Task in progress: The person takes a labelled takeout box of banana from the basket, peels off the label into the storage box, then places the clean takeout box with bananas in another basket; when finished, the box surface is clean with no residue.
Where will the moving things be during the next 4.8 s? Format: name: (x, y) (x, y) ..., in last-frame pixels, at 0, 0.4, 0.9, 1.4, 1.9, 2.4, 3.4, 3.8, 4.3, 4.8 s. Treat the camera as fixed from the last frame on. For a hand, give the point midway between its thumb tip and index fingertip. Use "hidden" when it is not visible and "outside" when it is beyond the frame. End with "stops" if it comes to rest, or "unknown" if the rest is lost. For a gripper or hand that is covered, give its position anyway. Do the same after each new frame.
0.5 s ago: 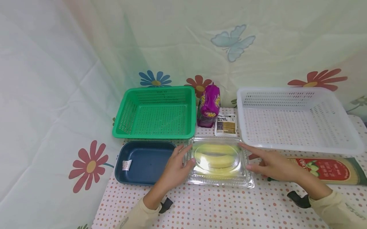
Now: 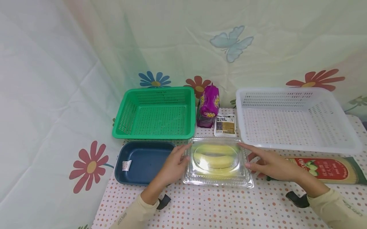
clear plastic takeout box of bananas: (217, 161) (217, 166) (218, 169) (210, 157) (188, 133) (168, 118) (156, 111) stops
left hand: (198, 149) (198, 154) (196, 155) (186, 145) (161, 127) (146, 118) (138, 107) (141, 109) stops
right hand: (250, 153) (251, 156) (255, 157) (248, 147) (226, 122) (202, 110) (182, 107) (181, 110) stops

